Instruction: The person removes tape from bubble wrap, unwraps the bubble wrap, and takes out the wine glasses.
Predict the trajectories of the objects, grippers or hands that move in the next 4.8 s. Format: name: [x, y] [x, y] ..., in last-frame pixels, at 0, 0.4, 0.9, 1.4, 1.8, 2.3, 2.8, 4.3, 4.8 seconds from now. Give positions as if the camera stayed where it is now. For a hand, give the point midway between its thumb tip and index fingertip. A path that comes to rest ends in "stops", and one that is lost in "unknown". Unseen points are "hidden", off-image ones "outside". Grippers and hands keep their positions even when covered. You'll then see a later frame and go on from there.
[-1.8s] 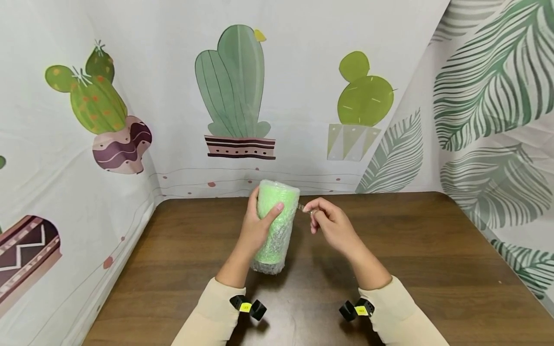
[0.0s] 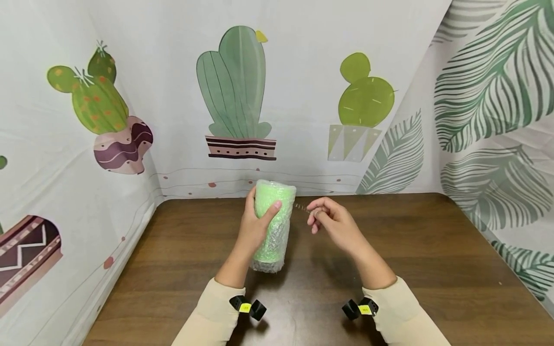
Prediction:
green cup in bubble wrap: [272, 226] [272, 226] [278, 228] [280, 229] [280, 230] [280, 231] [282, 232] stops
left hand: [270, 193] [271, 193] [279, 196] [281, 197] [281, 198] [282, 198] [285, 199] stops

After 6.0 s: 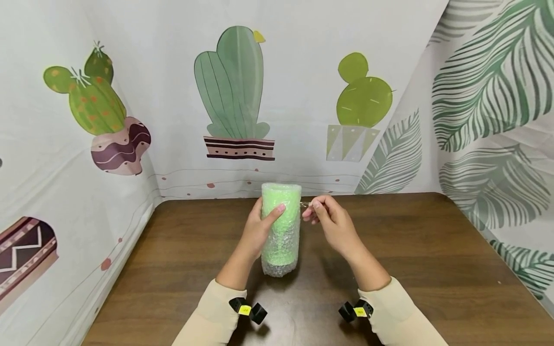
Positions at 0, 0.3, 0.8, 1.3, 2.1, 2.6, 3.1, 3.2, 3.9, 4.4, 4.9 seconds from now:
strip of clear tape: [306, 204] [305, 204] [303, 205] [301, 205] [297, 205] [300, 207] [300, 212] stops
right hand: [313, 206] [313, 206] [313, 207] [312, 208] [309, 209] [311, 211] [308, 216] stops

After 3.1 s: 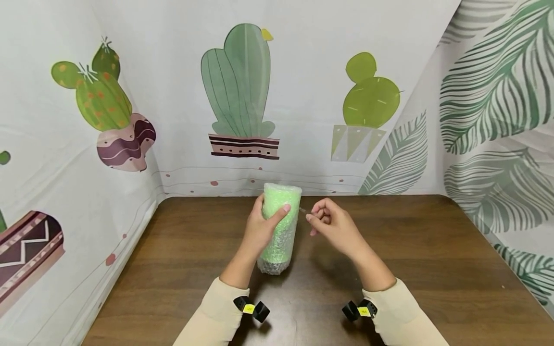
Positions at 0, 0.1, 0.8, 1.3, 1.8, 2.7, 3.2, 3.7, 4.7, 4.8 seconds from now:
green cup in bubble wrap: [279, 229] [279, 229] [281, 230] [284, 231] [284, 232] [290, 231] [291, 235] [291, 236] [285, 234] [285, 234]
left hand: [280, 199] [281, 199] [283, 199] [288, 202] [286, 202] [287, 200] [292, 203] [293, 204] [288, 202] [288, 202]
right hand: [312, 216] [313, 215] [311, 215] [312, 218] [310, 216] [319, 205] [318, 208] stops

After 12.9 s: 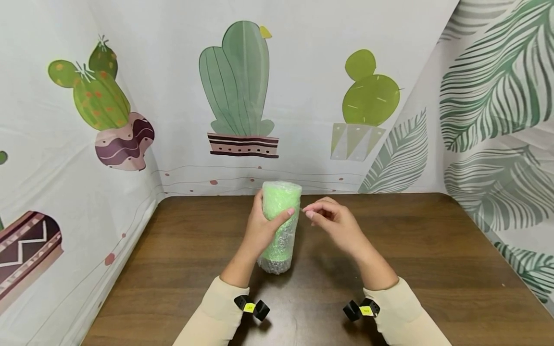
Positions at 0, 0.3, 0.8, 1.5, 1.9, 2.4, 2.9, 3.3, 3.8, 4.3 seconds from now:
green cup in bubble wrap: [279, 228] [279, 228] [279, 228] [281, 228] [280, 228] [281, 229] [284, 230] [285, 232] [289, 233] [289, 229]

